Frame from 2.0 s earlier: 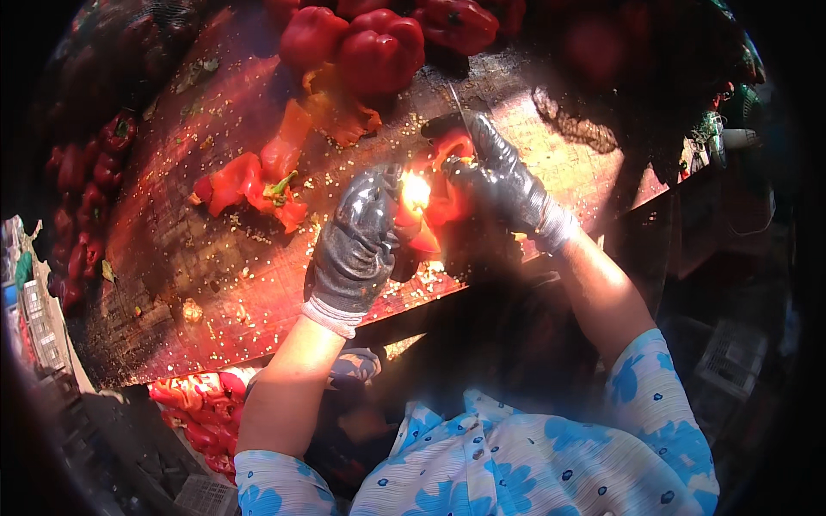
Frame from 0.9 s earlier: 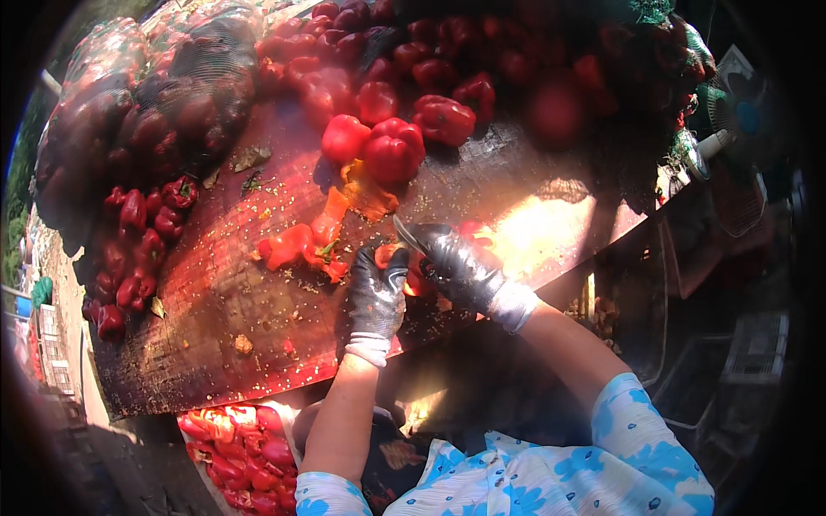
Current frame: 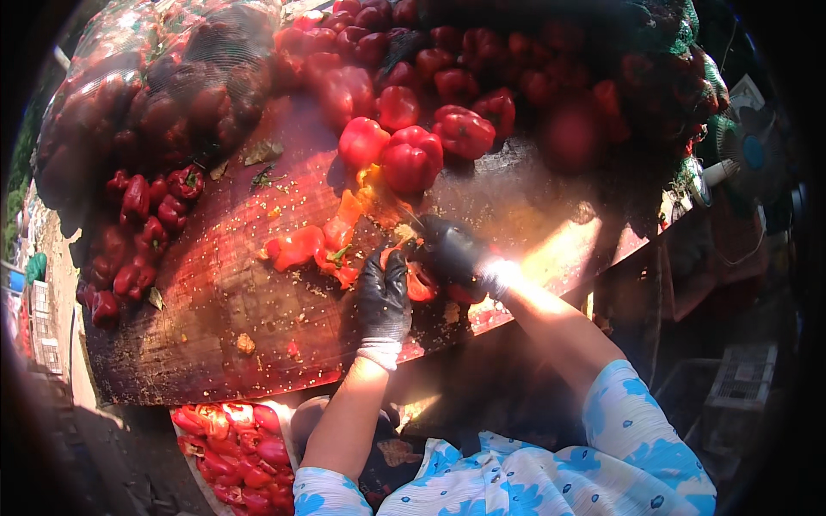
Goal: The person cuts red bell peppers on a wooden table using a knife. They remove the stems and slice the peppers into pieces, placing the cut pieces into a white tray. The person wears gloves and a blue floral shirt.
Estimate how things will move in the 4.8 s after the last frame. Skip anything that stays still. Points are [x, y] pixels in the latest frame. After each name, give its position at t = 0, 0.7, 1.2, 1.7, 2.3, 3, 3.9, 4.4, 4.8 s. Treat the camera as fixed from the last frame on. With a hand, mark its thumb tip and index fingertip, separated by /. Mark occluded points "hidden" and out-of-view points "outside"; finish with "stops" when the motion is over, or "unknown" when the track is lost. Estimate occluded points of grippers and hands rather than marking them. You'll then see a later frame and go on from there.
small knife: [412, 217] [411, 204] [594, 280] [541, 296] [495, 350] [470, 307] [437, 270] [421, 264] [538, 268]
split red bell pepper: [416, 275] [419, 286] [425, 285] [196, 461] [218, 484] hidden hidden hidden hidden
red pepper pieces with stem: [315, 244] [315, 244] [315, 244] [315, 244] [315, 244] [315, 244] [390, 267] [386, 281] [361, 301]
pepper core: [405, 233] [409, 218] [586, 261] hidden hidden hidden hidden hidden hidden
left hand: [402, 257]/[400, 250] [404, 275]/[392, 263] [391, 269]/[380, 259] [188, 465]/[175, 463] [227, 487]/[219, 483] [227, 395]/[220, 382] [403, 299]/[390, 287] [402, 282]/[409, 276] [349, 272]/[363, 277]
right hand: [407, 248]/[411, 226] [417, 240]/[408, 207] [610, 248]/[591, 244] [535, 270]/[515, 254] [467, 332]/[450, 308] [458, 319]/[432, 321] [414, 270]/[404, 280] [411, 306]/[407, 296] [415, 347]/[405, 339]

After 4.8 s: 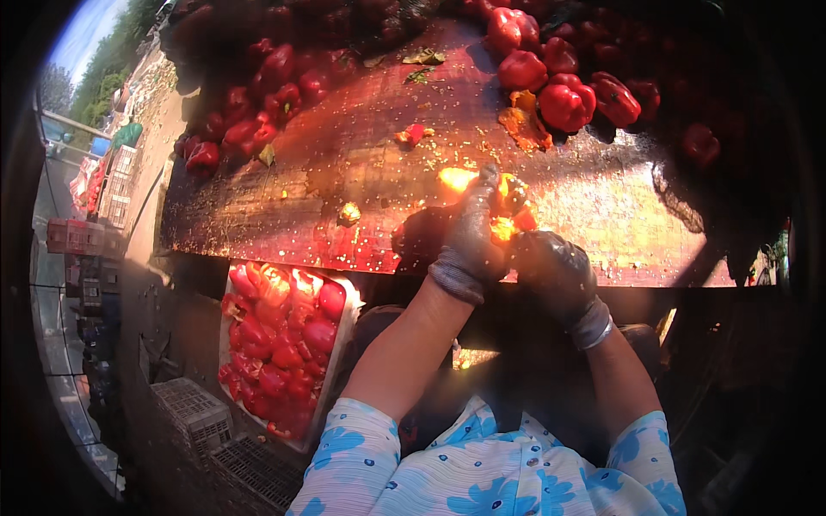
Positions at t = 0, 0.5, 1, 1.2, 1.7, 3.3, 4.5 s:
small knife: [650, 239] [734, 296] [631, 233] [601, 244] [604, 242] [600, 221] [593, 269]
red pepper pieces with stem: [490, 200] [254, 301] hidden hidden hidden hidden hidden
orange pepper piece: [524, 123] [524, 123] [524, 123] [535, 118] [366, 178] hidden hidden
large red bell pepper: [567, 103] [567, 103] [567, 103] [567, 103] [567, 103] [572, 213] [571, 254]
left hand: [489, 168]/[500, 179] [226, 307]/[246, 293] [499, 124]/[465, 105] [524, 118]/[504, 101] [346, 183]/[336, 164] [594, 218]/[568, 176] [569, 240]/[565, 213]
right hand: [524, 263]/[520, 249] [707, 296]/[720, 274] [611, 248]/[602, 239] [584, 252]/[579, 246] [589, 256]/[580, 252] [606, 233]/[596, 218] [588, 315]/[573, 288]

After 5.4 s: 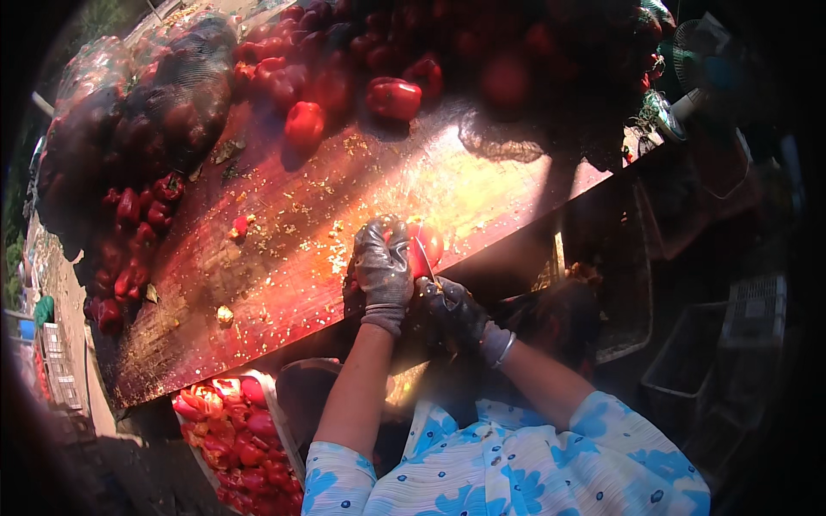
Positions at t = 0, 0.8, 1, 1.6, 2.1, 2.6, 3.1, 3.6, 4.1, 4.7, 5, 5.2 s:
small knife: [426, 262] [419, 208] [415, 204] [402, 196] [408, 190] [415, 185] [391, 204] [378, 191] [384, 187] [373, 157] [419, 154] [466, 145]
large red bell pepper: [416, 249] [412, 242] [415, 248] [406, 236] [396, 247] [379, 239] [380, 232] [374, 220] [376, 215] [373, 230] [374, 231] [381, 230]
left hand: [400, 226]/[386, 222] [396, 233]/[399, 220] [403, 246]/[404, 229] [407, 261]/[387, 216] [390, 270]/[371, 233] [359, 246]/[342, 223] [394, 256]/[380, 228] [383, 252]/[386, 227] [388, 252]/[392, 231] [402, 249]/[398, 229] [393, 260]/[385, 235] [401, 256]/[394, 232]
right hand: [422, 290]/[415, 301] [420, 255]/[429, 212] [427, 253]/[423, 215] [404, 241]/[406, 212] [403, 242]/[401, 218] [417, 227]/[416, 195] [420, 231]/[412, 207] [409, 228]/[402, 202] [408, 213]/[398, 194] [391, 184]/[399, 179] [407, 206]/[413, 197] [429, 187]/[425, 188]

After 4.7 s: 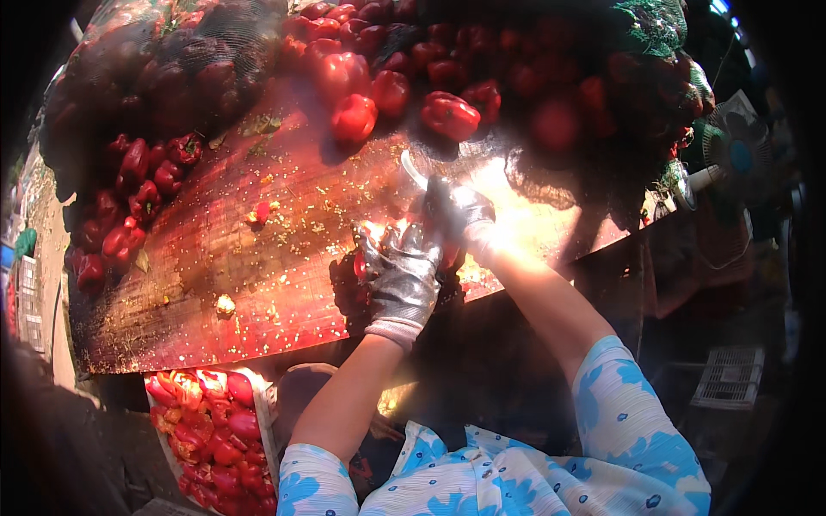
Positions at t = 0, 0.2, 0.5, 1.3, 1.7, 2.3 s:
small knife: [416, 173] [461, 180] [507, 182] [457, 272] [431, 323] [431, 340]
large red bell pepper: [410, 250] [408, 247] [413, 248] [163, 427] [197, 484] [194, 476]
left hand: [429, 272]/[430, 252] [416, 281]/[415, 255] [424, 278]/[422, 253] [154, 441]/[148, 412] [187, 489]/[191, 475] [185, 453]/[181, 463]
right hand: [429, 204]/[435, 201] [439, 229]/[445, 221] [464, 215]/[458, 215] [443, 277]/[420, 253] [408, 332]/[381, 302] [430, 321]/[407, 302]

